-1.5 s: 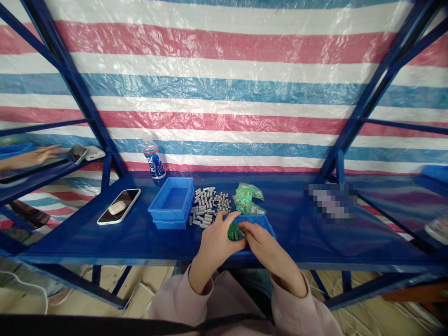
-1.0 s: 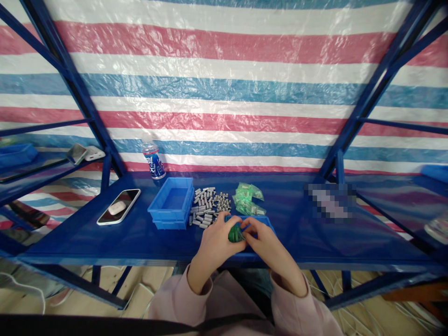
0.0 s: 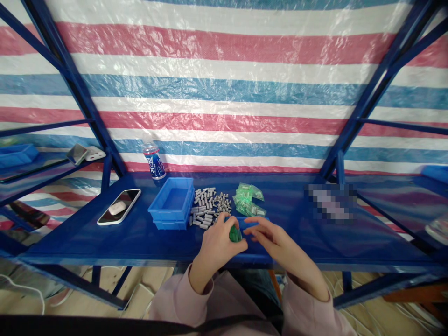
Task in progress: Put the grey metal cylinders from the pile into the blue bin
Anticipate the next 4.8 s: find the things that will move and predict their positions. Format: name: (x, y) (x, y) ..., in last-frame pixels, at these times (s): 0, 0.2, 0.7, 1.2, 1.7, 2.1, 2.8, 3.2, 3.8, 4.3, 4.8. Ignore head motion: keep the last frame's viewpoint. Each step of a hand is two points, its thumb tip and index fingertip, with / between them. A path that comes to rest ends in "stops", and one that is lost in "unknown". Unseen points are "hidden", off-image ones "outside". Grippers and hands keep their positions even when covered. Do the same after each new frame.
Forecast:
small green bag of parts: (258, 210) (258, 210) (257, 211) (269, 210) (269, 211) (271, 214) (243, 229) (241, 229) hidden hidden hidden
left hand: (242, 240)/(239, 230) (241, 241)/(238, 231) (242, 242)/(238, 231) (242, 241)/(237, 231) (242, 241)/(238, 231) (242, 240)/(237, 230) (242, 238)/(237, 225) (244, 238)/(238, 223) (242, 238)/(240, 217) (243, 237)/(237, 215) (242, 237)/(243, 230)
right hand: (255, 231)/(246, 222) (278, 213)/(271, 207) (264, 225)/(255, 215) (277, 223)/(266, 217) (275, 217)/(273, 205) (278, 218)/(274, 211) (252, 231)/(249, 234) (247, 231)/(241, 240) (242, 234)/(237, 241) (243, 232)/(239, 241) (241, 234)/(235, 239)

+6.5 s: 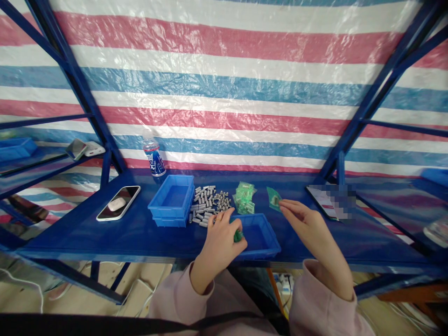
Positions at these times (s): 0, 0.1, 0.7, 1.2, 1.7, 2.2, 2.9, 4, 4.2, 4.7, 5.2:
small green bag of parts: (274, 199) (267, 209) (259, 213) (258, 212) (252, 222) (251, 227) (244, 227) hidden hidden hidden hidden
left hand: (241, 239)/(241, 234) (241, 239)/(241, 233) (243, 240)/(241, 232) (243, 239)/(241, 232) (244, 239)/(241, 221) (244, 239)/(241, 221) (243, 239)/(245, 216) (249, 238)/(248, 240) stops
right hand: (282, 207)/(274, 205) (276, 217)/(269, 217) (264, 218)/(259, 210) (264, 219)/(261, 207) (255, 227)/(249, 216) (256, 228)/(251, 225) (247, 234)/(236, 223) (261, 217)/(255, 218) (267, 204)/(262, 203) (253, 199)/(249, 213) (255, 206)/(249, 209)

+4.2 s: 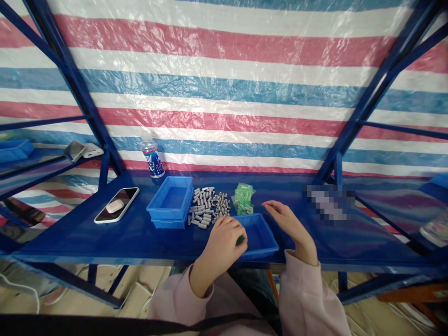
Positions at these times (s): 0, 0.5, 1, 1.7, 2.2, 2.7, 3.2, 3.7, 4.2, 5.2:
small green bag of parts: (245, 208) (245, 208) (243, 209) (242, 209) (249, 201) (265, 218) (247, 232) (242, 229) (241, 231) hidden
left hand: (245, 238)/(246, 243) (245, 238)/(246, 243) (245, 239)/(247, 242) (246, 239)/(246, 242) (246, 238)/(246, 242) (245, 239)/(247, 241) (243, 239)/(245, 231) (242, 239)/(247, 222) (245, 240)/(250, 220) (246, 237)/(247, 238)
right hand: (265, 205)/(261, 204) (251, 200)/(247, 214) (254, 207)/(248, 210) (253, 208)/(247, 214) (260, 202)/(257, 200) (275, 210)/(270, 208) (250, 221)/(246, 219) (247, 232)/(244, 223) (246, 229)/(243, 222) (247, 231)/(239, 219)

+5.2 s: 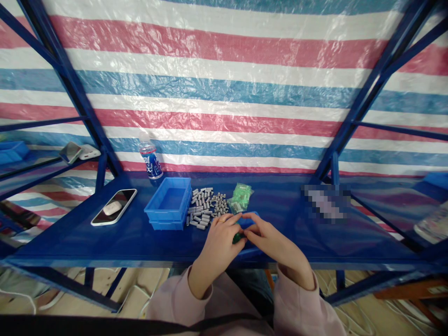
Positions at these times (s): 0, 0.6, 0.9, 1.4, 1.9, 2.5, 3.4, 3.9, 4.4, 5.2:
small green bag of parts: (235, 205) (235, 205) (236, 206) (235, 207) (233, 207) (233, 208) (258, 204) (242, 230) (244, 234) hidden
left hand: (245, 238)/(246, 238) (244, 240)/(244, 239) (244, 241)/(245, 239) (245, 240)/(245, 239) (244, 240)/(244, 238) (245, 241)/(245, 238) (244, 240)/(244, 236) (244, 240)/(245, 227) (246, 240)/(247, 237) (245, 241)/(245, 240)
right hand: (246, 232)/(238, 220) (248, 207)/(244, 209) (241, 201)/(238, 214) (240, 204)/(243, 217) (241, 206)/(240, 215) (244, 208)/(238, 210) (271, 208)/(267, 204) (249, 236)/(244, 232) (248, 233)/(247, 233) (239, 206)/(237, 197)

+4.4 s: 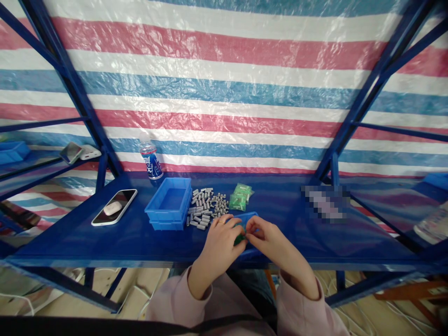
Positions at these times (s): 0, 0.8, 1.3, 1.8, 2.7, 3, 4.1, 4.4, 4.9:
small green bag of parts: (238, 200) (237, 200) (240, 198) (249, 219) (245, 233) hidden hidden hidden hidden
small green bag of parts: hidden hidden hidden (239, 198) (239, 198) (239, 198) (244, 197) (254, 205) (247, 230)
right hand: (248, 233)/(247, 233) (239, 206)/(237, 198) (244, 201)/(248, 199) (250, 219)/(257, 218) unknown

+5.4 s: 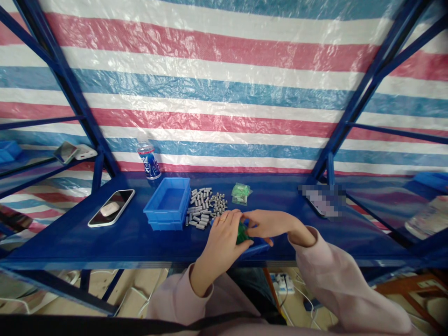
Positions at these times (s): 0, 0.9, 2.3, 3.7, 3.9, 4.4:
small green bag of parts: (240, 196) (240, 196) (247, 195) (247, 230) (247, 233) hidden
left hand: (250, 241)/(247, 218) (250, 235)/(250, 237) (253, 235)/(252, 240) (246, 235)/(249, 221) (250, 237)/(249, 225) (253, 236)/(248, 234)
right hand: (252, 235)/(246, 239) (251, 242)/(241, 230) (251, 198)/(256, 202) (253, 227)/(245, 226) (255, 228)/(245, 226) (245, 197)/(242, 196)

